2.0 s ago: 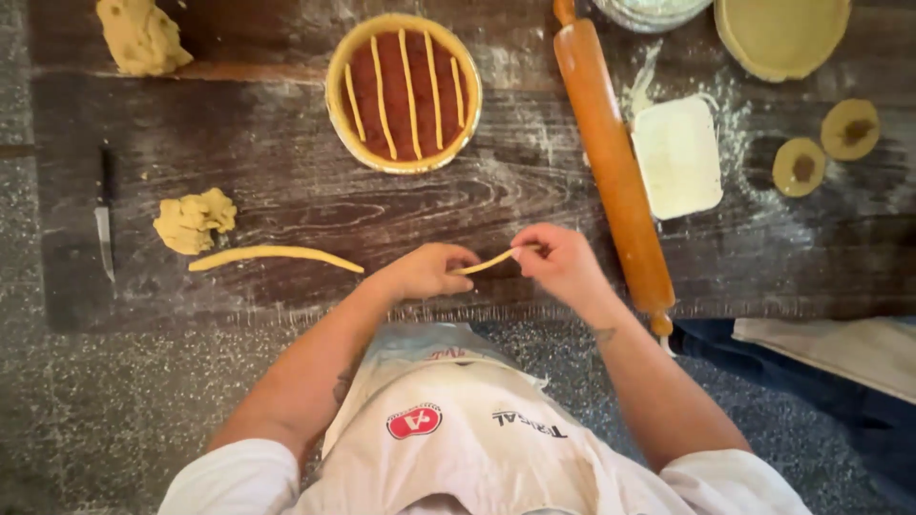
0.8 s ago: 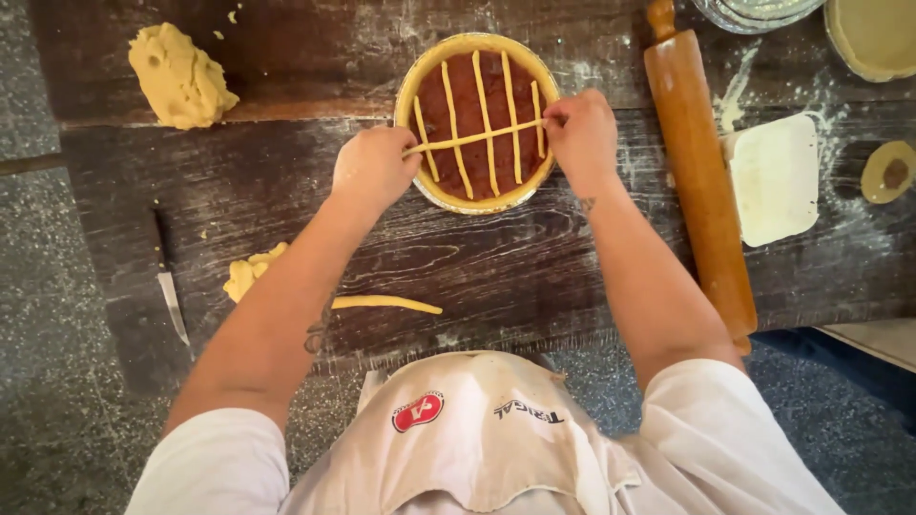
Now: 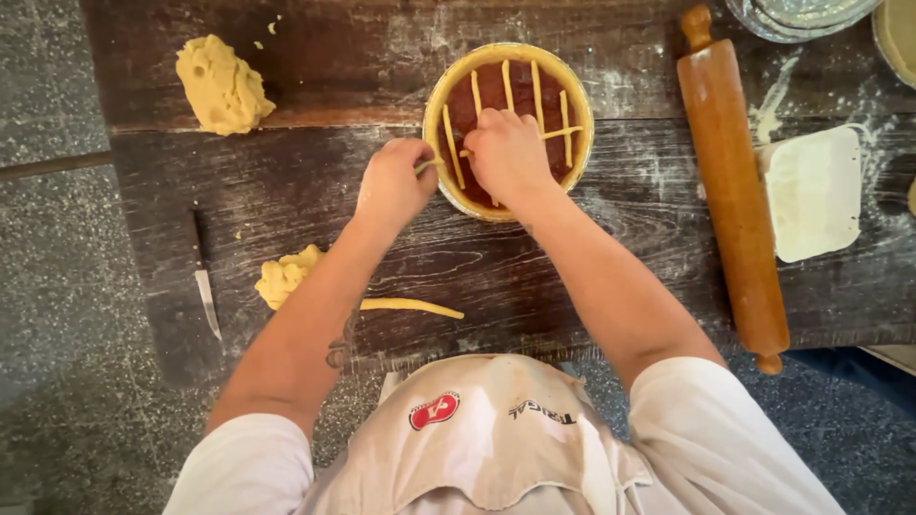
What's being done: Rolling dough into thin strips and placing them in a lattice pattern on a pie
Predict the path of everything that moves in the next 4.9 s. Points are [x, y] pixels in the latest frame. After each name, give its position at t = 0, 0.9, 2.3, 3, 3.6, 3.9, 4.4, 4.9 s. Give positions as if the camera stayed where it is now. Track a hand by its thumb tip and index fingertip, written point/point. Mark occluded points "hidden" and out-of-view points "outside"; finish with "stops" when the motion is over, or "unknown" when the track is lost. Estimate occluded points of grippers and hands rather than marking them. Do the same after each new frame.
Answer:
thin dough strip: [544, 136] [518, 139] [532, 137] [514, 139] [510, 142] [510, 142] [509, 147] [506, 151]
short curved dough piece: hidden hidden hidden hidden [430, 261] [334, 240] hidden hidden
left hand: [434, 170]/[429, 162] [439, 183]/[439, 171] [430, 183]/[430, 162] [440, 205]/[442, 164] [421, 272]/[430, 254] [338, 250]/[340, 237] [344, 237]/[354, 226] [349, 228]/[358, 216]
right hand: [470, 157]/[477, 155] [461, 175]/[456, 162] [448, 160]/[454, 162] [436, 205]/[459, 150] [466, 299]/[465, 279] [445, 309]/[450, 281] [445, 194]/[459, 158] [477, 160]/[482, 161]

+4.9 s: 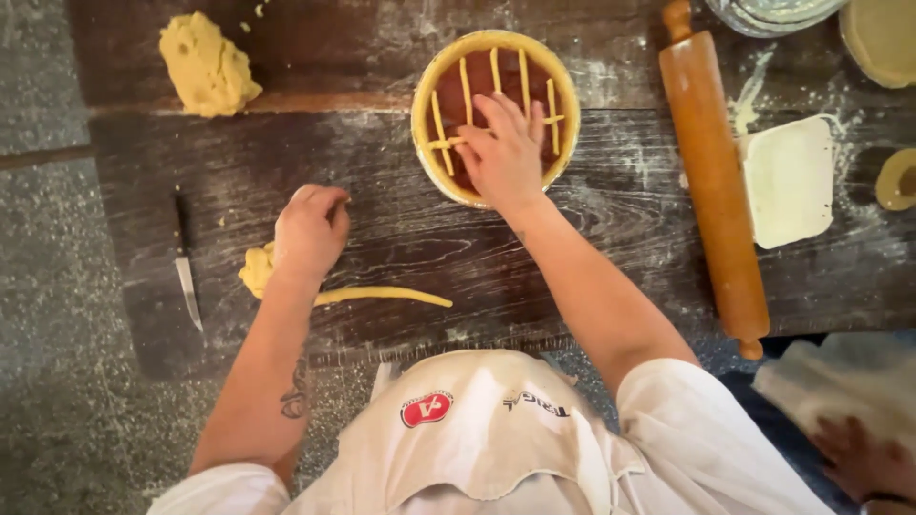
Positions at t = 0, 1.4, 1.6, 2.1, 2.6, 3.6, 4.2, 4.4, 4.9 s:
long dough rope: [369, 292] [361, 286] [369, 293] [532, 286] [540, 291] [535, 306] [532, 295] [534, 294] [519, 286]
short curved dough piece: hidden [299, 188] [341, 204] [357, 225] stops
left hand: [337, 207]/[347, 196] [302, 200]/[306, 185] [333, 210]/[338, 199] [475, 287]/[470, 264] [579, 343]/[554, 280] [597, 346]/[573, 286] [580, 330]/[554, 280] [566, 331]/[542, 281] [557, 302]/[529, 255]
right hand: [468, 139]/[472, 140] [426, 305]/[437, 278] [443, 303]/[448, 292] [552, 322]/[564, 283] [541, 325]/[558, 275] [554, 328]/[566, 278] [576, 327]/[587, 279] [577, 330]/[599, 279] [542, 173]/[574, 119]

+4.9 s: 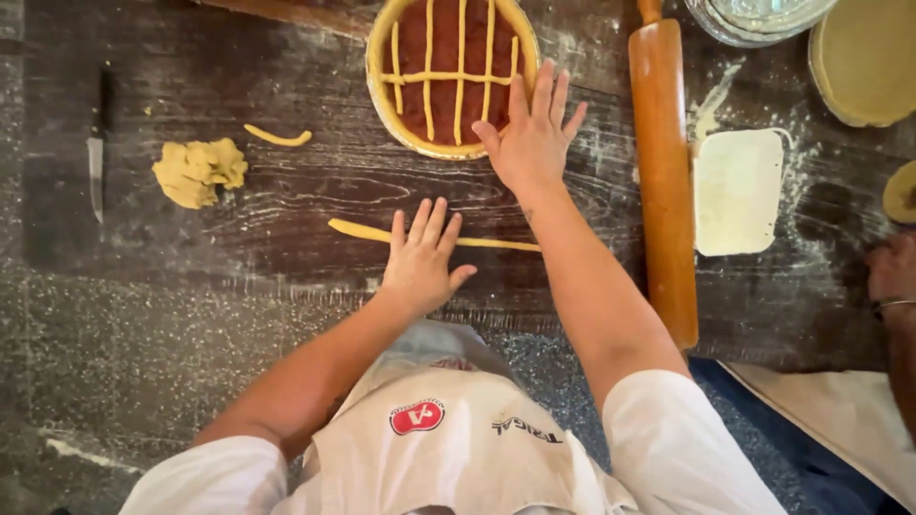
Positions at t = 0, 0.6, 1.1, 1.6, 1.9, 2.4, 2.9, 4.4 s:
long dough rope: [437, 240] [441, 240] [447, 240] [451, 235] [449, 224] [438, 241] [397, 227] [396, 234]
left hand: [475, 267]/[457, 215] [423, 271]/[404, 221] [488, 309]/[485, 246] [492, 289]/[486, 229] [484, 266]/[474, 209] [432, 284]/[427, 231] [361, 249]/[374, 223] [471, 299]/[460, 241]
right hand: [478, 123]/[519, 75] [502, 276]/[527, 238] [480, 276]/[500, 231] [490, 284]/[508, 234] [509, 259]/[547, 212] [503, 294]/[540, 249] [493, 271]/[496, 240] [457, 289]/[479, 236]

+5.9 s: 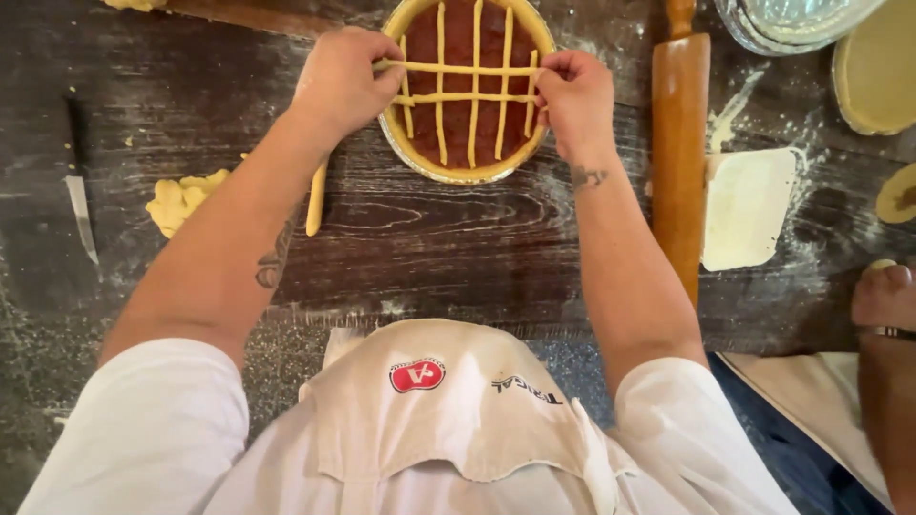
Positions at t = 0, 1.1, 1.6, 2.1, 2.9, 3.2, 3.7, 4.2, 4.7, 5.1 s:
long dough rope: [381, 64] [377, 58] [338, 120] [372, 174] [471, 262] [482, 270] [478, 249] [468, 270] [460, 265] [456, 244]
thin dough strip: hidden hidden [491, 60] [469, 59] stops
left hand: [394, 67]/[400, 69] [384, 61]/[393, 57] [378, 64]/[385, 59] [454, 198]/[455, 136] [458, 266]/[462, 257] [512, 315]/[507, 266] [517, 297]/[496, 239] [539, 324]/[527, 263] [536, 311]/[525, 255] [526, 288]/[511, 232]
right hand: [541, 79]/[533, 75] [535, 55]/[533, 54] [402, 57]/[402, 62] [446, 182]/[447, 165] [556, 260]/[560, 249] [504, 306]/[519, 262] [496, 287]/[516, 240] [514, 306]/[541, 259] [536, 260]/[584, 216] [507, 271]/[529, 227]

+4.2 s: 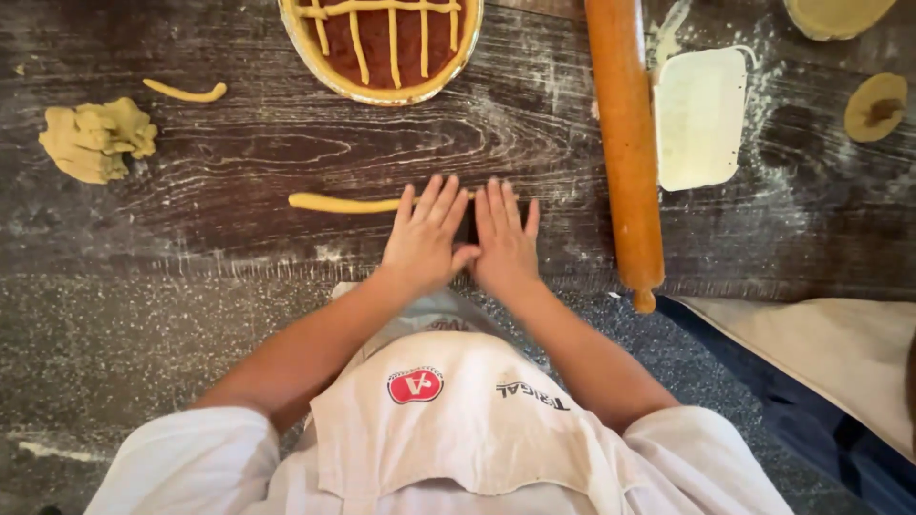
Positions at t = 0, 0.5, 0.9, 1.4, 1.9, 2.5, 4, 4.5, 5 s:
long dough rope: [402, 205] [391, 197] [386, 174] [380, 196] [370, 183] [361, 196] [270, 24] [286, 39] [276, 35]
left hand: [482, 257]/[465, 194] [478, 243]/[463, 184] [463, 216]/[442, 157] [453, 242]/[430, 173] [434, 219]/[410, 164] [405, 244]/[379, 181] [290, 28]/[296, 37] [297, 35]/[303, 42] [290, 45]/[293, 42]
right hand: [460, 247]/[480, 188] [475, 191]/[520, 135] [448, 208]/[464, 153] [413, 229]/[431, 172] [424, 219]/[427, 164] [395, 239]/[401, 185] [430, 21]/[422, 24] [445, 31]/[446, 34] [301, 24]/[306, 32]

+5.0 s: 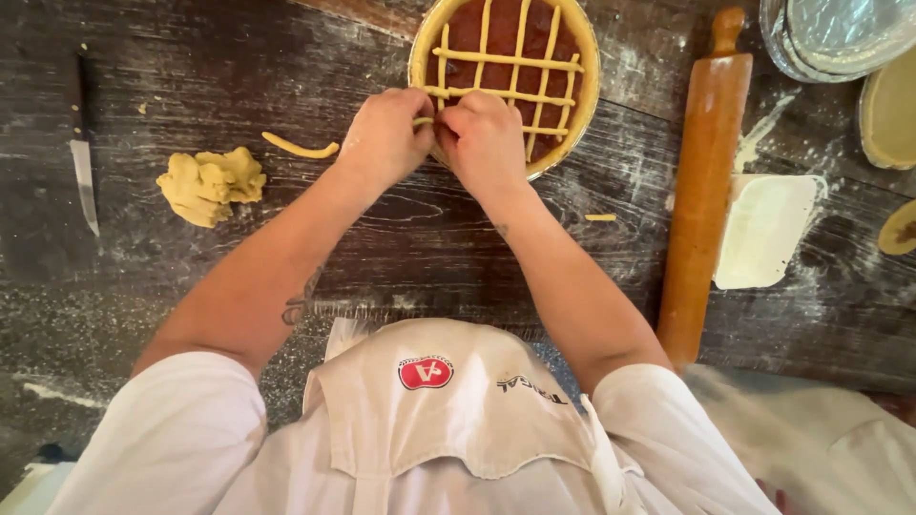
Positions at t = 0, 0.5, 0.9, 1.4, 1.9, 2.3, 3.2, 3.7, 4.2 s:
long dough rope: [414, 124] [425, 207] [498, 250] [516, 256] [497, 267] [493, 251] [492, 244] [485, 285] [484, 278]
thin dough strip: [530, 130] [503, 128] stops
left hand: [421, 131]/[423, 126] [460, 209]/[467, 189] [493, 265]/[503, 241] [527, 310]/[515, 249] [461, 278]/[472, 257] [527, 303]/[510, 242] [528, 308]/[513, 249] [508, 329]/[496, 273] [526, 320]/[514, 263]
right hand: [444, 123]/[446, 131] [468, 181]/[467, 175] [552, 268]/[560, 258] [504, 296]/[522, 249] [491, 315]/[516, 268] [495, 286]/[512, 239] [496, 289]/[527, 241] [504, 322]/[541, 275] [513, 309]/[540, 264]

